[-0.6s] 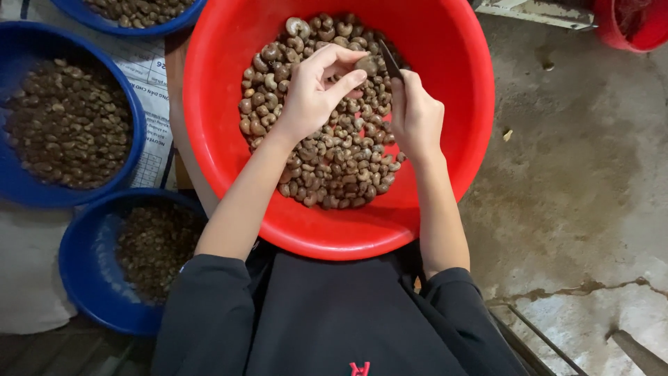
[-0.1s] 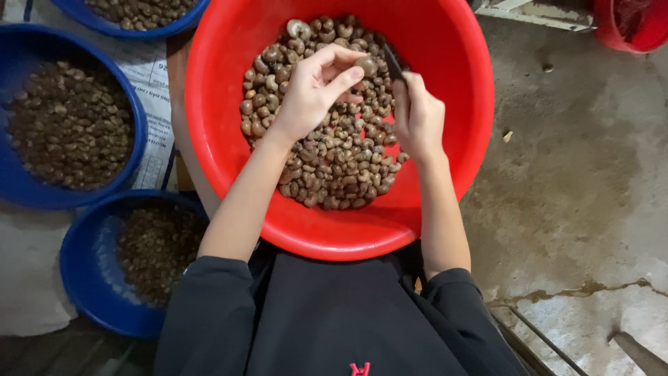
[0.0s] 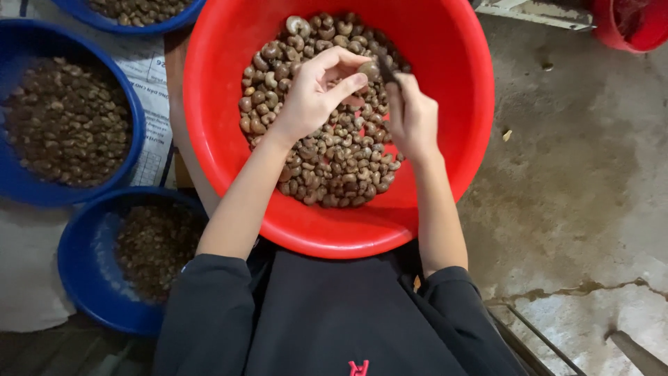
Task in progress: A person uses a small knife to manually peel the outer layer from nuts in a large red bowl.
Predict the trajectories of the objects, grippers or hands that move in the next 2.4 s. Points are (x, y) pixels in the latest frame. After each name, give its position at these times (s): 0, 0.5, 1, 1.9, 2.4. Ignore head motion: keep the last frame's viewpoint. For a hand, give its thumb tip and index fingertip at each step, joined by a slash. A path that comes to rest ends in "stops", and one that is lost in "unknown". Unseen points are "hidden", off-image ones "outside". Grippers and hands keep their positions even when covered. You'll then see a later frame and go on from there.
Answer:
small dark-bladed knife: (387, 70) (410, 71) (397, 77) (393, 61) (396, 62)
brown cashew nut: (368, 71) (372, 84) (372, 94) (366, 57) (366, 55)
left hand: (365, 81)/(372, 66) (377, 93)/(381, 70) (367, 74)/(371, 87) (363, 70)/(361, 60) (362, 69)/(359, 60)
right hand: (392, 88)/(390, 79) (385, 89)/(390, 82) (365, 101)/(375, 83) (398, 83)/(395, 87) (399, 83)/(393, 89)

